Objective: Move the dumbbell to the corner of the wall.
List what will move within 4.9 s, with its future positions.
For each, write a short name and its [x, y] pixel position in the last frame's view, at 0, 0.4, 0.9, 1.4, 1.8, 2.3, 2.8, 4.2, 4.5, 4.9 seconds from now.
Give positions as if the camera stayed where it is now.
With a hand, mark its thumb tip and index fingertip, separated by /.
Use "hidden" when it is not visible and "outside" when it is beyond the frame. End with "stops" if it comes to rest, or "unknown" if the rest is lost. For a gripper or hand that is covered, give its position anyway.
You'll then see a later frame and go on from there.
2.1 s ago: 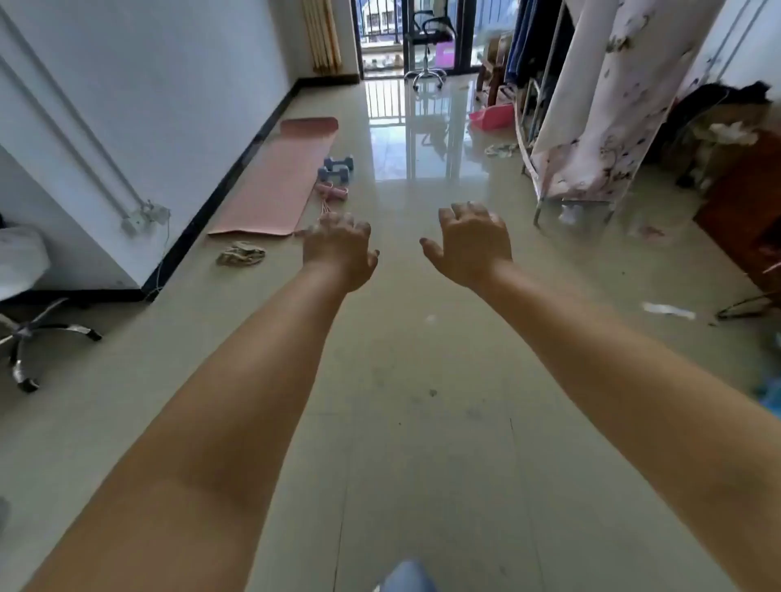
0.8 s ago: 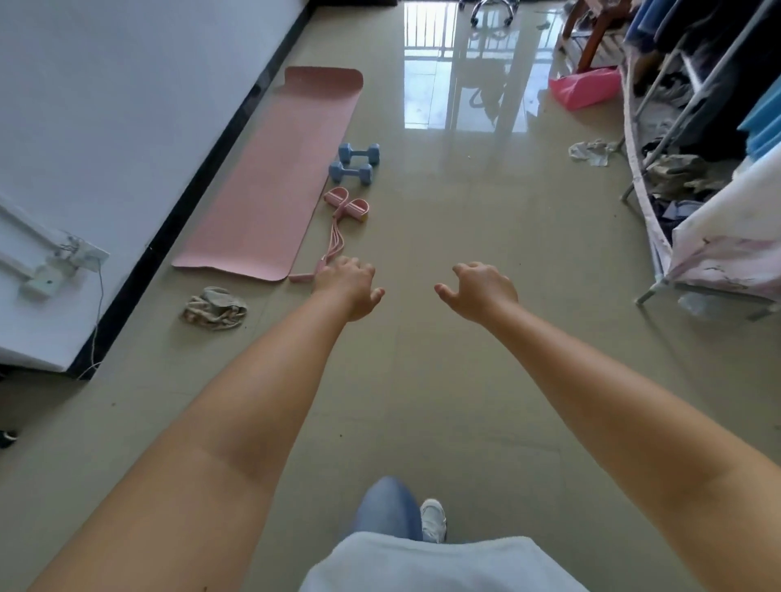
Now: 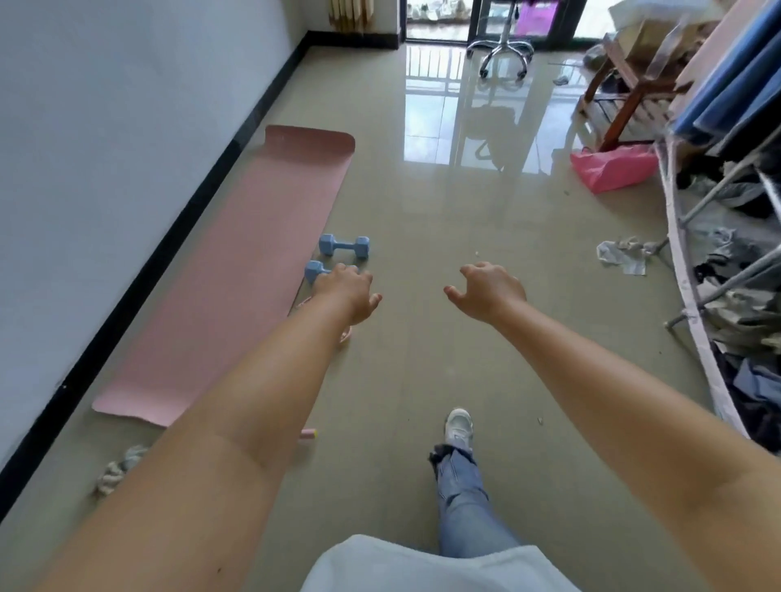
light blue dumbbell: [325, 273] [325, 273] [325, 273] [325, 273] [325, 273] [326, 277] [330, 270] [386, 78] [403, 40] [400, 3]
light blue dumbbell: [344, 245] [344, 245] [344, 245] [344, 245] [344, 245] [341, 250] [341, 239] [430, 72] [450, 32] outside
left hand: [378, 293]/[360, 280] [372, 183]/[358, 186] [316, 144]/[306, 154] [306, 180]/[302, 194] [328, 228]/[330, 239] [332, 273]/[326, 286] [331, 270]/[326, 278] [388, 77]/[379, 83] [404, 38]/[396, 43] [401, 0]/[395, 4]
right hand: [446, 284]/[464, 275] [413, 169]/[422, 167] [342, 125]/[349, 127] [324, 162]/[328, 166] [334, 213]/[338, 215] [339, 254]/[341, 252] [339, 243]/[336, 236] [423, 77]/[425, 67] [444, 35]/[446, 26] outside

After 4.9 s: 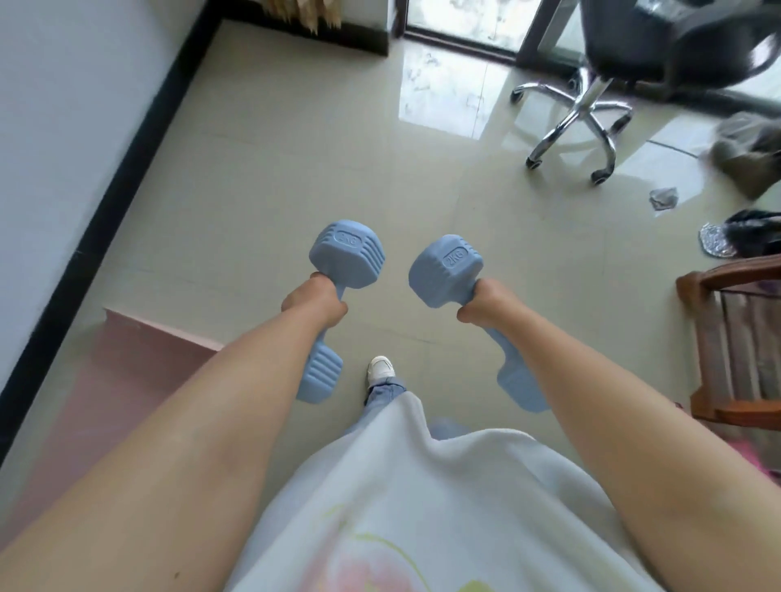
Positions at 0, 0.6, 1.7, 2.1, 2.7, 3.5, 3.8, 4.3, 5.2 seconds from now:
light blue dumbbell: [331, 311] [332, 69] outside [308, 17] [315, 72] [311, 80] [311, 80] [320, 70] [349, 67]
light blue dumbbell: [483, 317] [468, 43] outside [382, 28] [377, 69] [359, 57] [357, 54] stops
left hand: [334, 301]/[318, 289] [340, 51]/[328, 51] outside [308, 10]/[306, 11] [316, 74]/[318, 75] [312, 80]/[317, 82] [311, 82]/[314, 84] [320, 74]/[324, 77] [347, 73]/[350, 73]
right hand: [469, 313]/[469, 308] [455, 40]/[453, 38] outside [372, 21]/[373, 28] [368, 70]/[370, 71] [351, 54]/[349, 54] [349, 51]/[348, 49] [371, 46]/[370, 44] [377, 68]/[376, 72]

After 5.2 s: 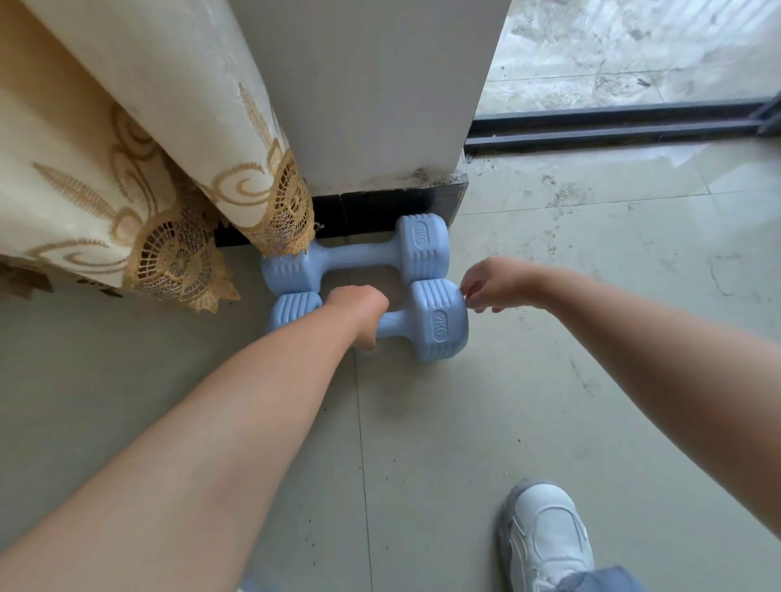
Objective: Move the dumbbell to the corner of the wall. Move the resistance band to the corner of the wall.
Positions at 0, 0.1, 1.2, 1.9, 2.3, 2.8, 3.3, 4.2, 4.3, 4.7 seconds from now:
light blue dumbbell: [370, 322] [368, 324] [389, 330] [389, 330] hidden hidden hidden hidden hidden hidden
left hand: [368, 334]/[369, 321] [365, 334]/[366, 321] [273, 322]/[275, 277] unknown
right hand: [471, 303]/[459, 304] [469, 304]/[457, 305] [444, 264]/[428, 224] unknown

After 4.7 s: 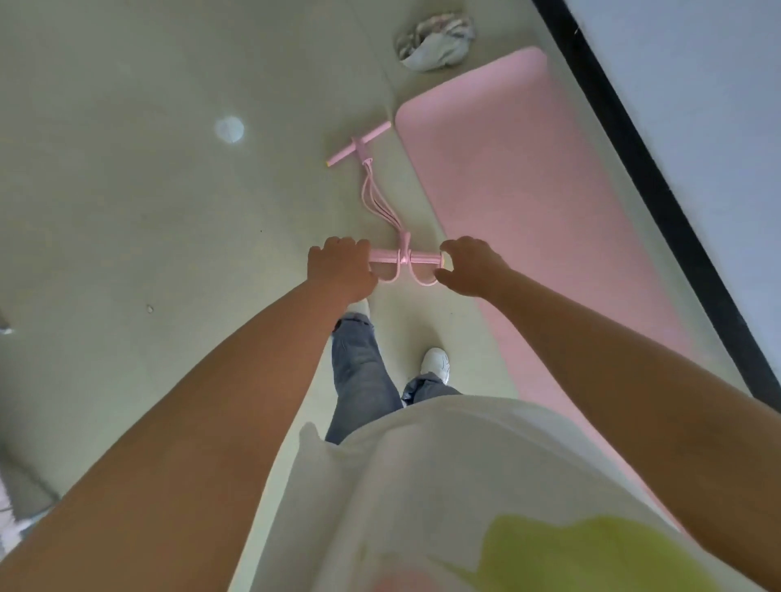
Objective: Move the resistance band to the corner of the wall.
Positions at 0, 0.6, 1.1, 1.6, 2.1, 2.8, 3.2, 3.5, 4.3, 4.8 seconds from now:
pink pedal resistance band: [386, 210] [386, 210] [386, 210] [383, 208] [380, 215] [429, 216] [487, 260] [521, 411] outside outside
left hand: [369, 265]/[359, 246] [366, 241]/[361, 240] [372, 229]/[371, 223] [360, 171]/[359, 173] [364, 173]/[364, 173] [408, 194]/[414, 193] [454, 230]/[458, 211] [513, 343]/[532, 347] outside outside
right hand: [436, 270]/[441, 247] [401, 252]/[407, 255] [396, 244]/[405, 244] [401, 236]/[408, 241] [403, 239]/[409, 241] [456, 233]/[472, 233] [505, 319]/[522, 324] [501, 469]/[517, 482] outside outside

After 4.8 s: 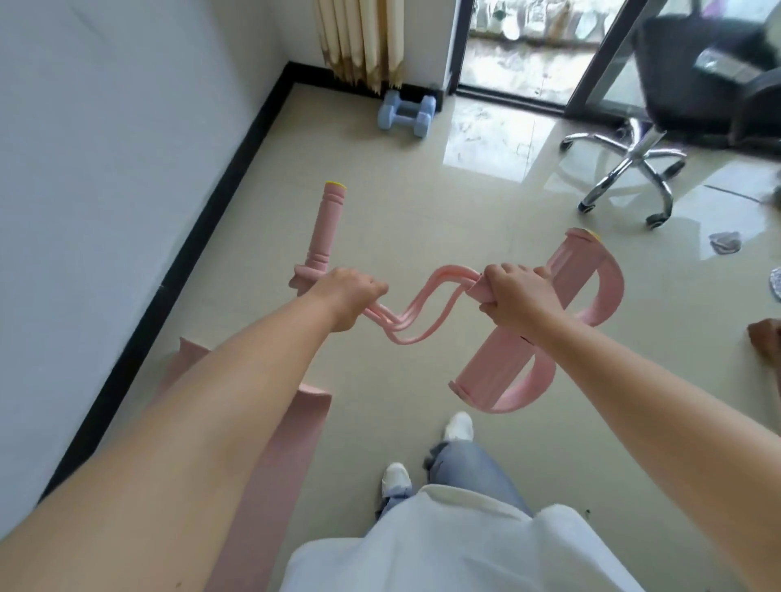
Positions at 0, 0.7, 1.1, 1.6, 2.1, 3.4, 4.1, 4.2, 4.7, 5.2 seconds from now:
pink pedal resistance band: [421, 305] [357, 85] [306, 29] [325, 32] [342, 106] [355, 120] [359, 115] [342, 119] [347, 109] [347, 109]
left hand: [353, 290]/[376, 285] [307, 81]/[310, 84] [261, 24]/[270, 33] [286, 25]/[295, 30] [334, 95]/[337, 101] [344, 116]/[352, 118] [348, 105]/[348, 106] [331, 105]/[330, 110] [325, 93]/[328, 96] [278, 25]/[274, 30]
right hand: [483, 296]/[488, 276] [397, 73]/[396, 67] [344, 26]/[349, 22] [351, 36]/[358, 38] [358, 107]/[366, 110] [363, 110]/[365, 114] [368, 115]/[372, 111] [351, 112]/[354, 111] [346, 95]/[348, 97] [300, 18]/[302, 19]

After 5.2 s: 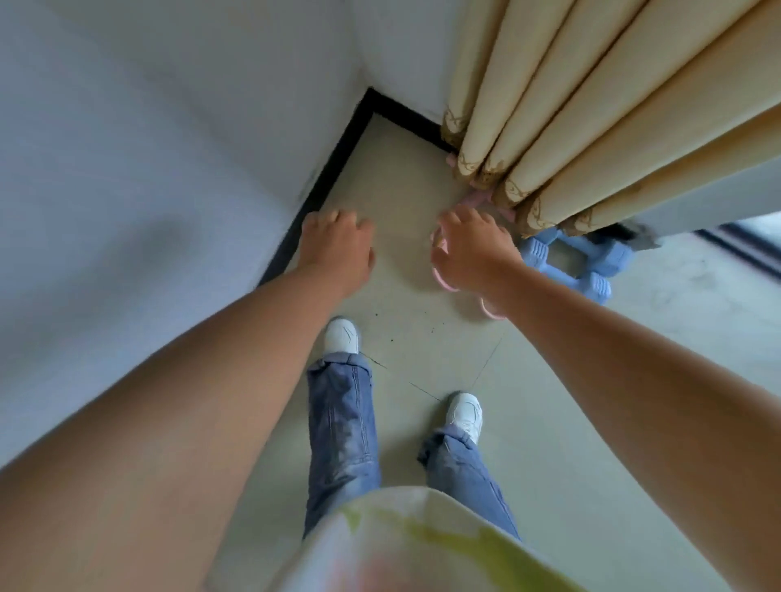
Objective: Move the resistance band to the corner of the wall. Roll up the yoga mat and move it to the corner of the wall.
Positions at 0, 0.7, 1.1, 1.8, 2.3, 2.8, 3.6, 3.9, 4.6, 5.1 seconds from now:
left hand: [366, 243]/[354, 228] outside outside outside outside outside outside outside outside outside
right hand: [432, 246]/[435, 214] outside outside outside outside outside outside outside outside outside

